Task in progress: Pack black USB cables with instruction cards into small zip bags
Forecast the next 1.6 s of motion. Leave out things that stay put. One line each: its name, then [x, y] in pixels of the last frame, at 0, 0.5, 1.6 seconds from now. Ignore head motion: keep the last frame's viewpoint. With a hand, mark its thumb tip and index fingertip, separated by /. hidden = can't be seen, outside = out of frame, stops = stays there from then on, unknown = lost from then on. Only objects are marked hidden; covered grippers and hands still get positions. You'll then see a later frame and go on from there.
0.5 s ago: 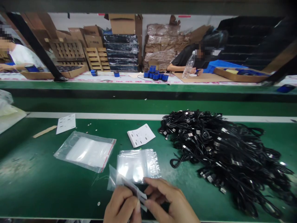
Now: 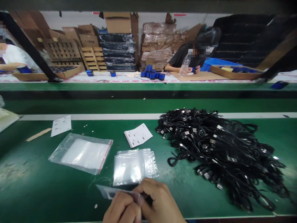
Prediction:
small clear zip bag: [116, 193] [127, 172] [128, 171]
white instruction card: [121, 194] [126, 172] [127, 172]
coiled black USB cable: [175, 159] hidden [143, 192]
right hand: [139, 196]/[131, 199] [169, 172]/[160, 162] [152, 199]/[142, 199]

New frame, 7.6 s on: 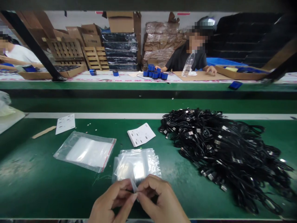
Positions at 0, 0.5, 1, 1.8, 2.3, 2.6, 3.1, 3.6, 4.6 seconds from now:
small clear zip bag: [126, 175] [131, 189] [116, 184] [111, 181] [106, 184] [107, 184] [107, 183] [108, 183] [108, 173]
right hand: [140, 193]/[136, 197] [139, 196]/[131, 202] [143, 200]/[132, 180] [141, 181]/[137, 187] [135, 180]/[132, 188] [134, 163]/[133, 159] [128, 140]/[137, 125] [135, 130]/[140, 134] unknown

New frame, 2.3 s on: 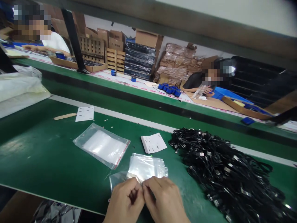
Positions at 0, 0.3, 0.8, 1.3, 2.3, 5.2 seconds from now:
small clear zip bag: [121, 180] [122, 181] [122, 180] [123, 180] [126, 170] [143, 170]
white instruction card: [155, 143] [155, 143] [155, 143] [156, 144] hidden [139, 172]
left hand: [140, 188]/[136, 201] [140, 189]/[135, 201] [140, 190]/[136, 202] [142, 186]/[137, 201] [133, 175]/[132, 186] [151, 187]/[148, 198]
right hand: [150, 184]/[145, 192] [150, 168]/[147, 164] [144, 144]/[152, 132] [151, 136]/[154, 141] unknown

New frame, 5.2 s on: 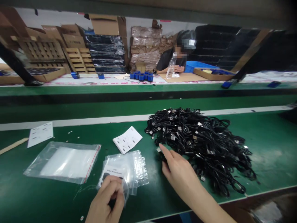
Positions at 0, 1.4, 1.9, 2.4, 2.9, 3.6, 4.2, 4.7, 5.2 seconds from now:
small clear zip bag: [113, 173] hidden [123, 189] [124, 199] [123, 194] [125, 194] [124, 197] [118, 197] [117, 208]
white instruction card: [112, 175] hidden [120, 187] [117, 198] [116, 193] [119, 196] [119, 197] [114, 198] hidden
coiled black USB cable: hidden [121, 190] [123, 190] [125, 196] [124, 189] [124, 193] [124, 199] [117, 196] hidden
right hand: [167, 164]/[159, 147] [132, 201]/[126, 213] [135, 205]/[136, 220] [134, 205]/[136, 194] [143, 190]/[138, 189] [137, 185]/[137, 194] [139, 193]/[137, 197] [137, 198]/[129, 200] [122, 219]/[120, 222]

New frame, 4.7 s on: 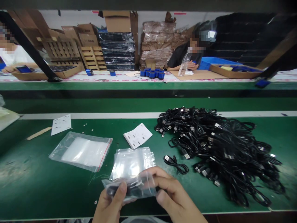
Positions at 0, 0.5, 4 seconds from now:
small clear zip bag: [130, 188] [128, 198] hidden
left hand: [127, 183]/[129, 180] [129, 202]/[131, 198] [121, 190]/[126, 185]
right hand: [150, 191]/[140, 192] [133, 209]/[131, 211] [129, 198]/[121, 198]

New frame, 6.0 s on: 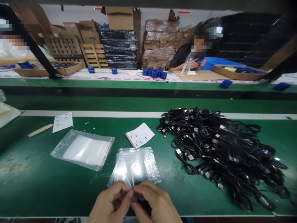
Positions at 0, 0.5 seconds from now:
right hand: [138, 204]/[130, 193] [139, 199]/[129, 204]

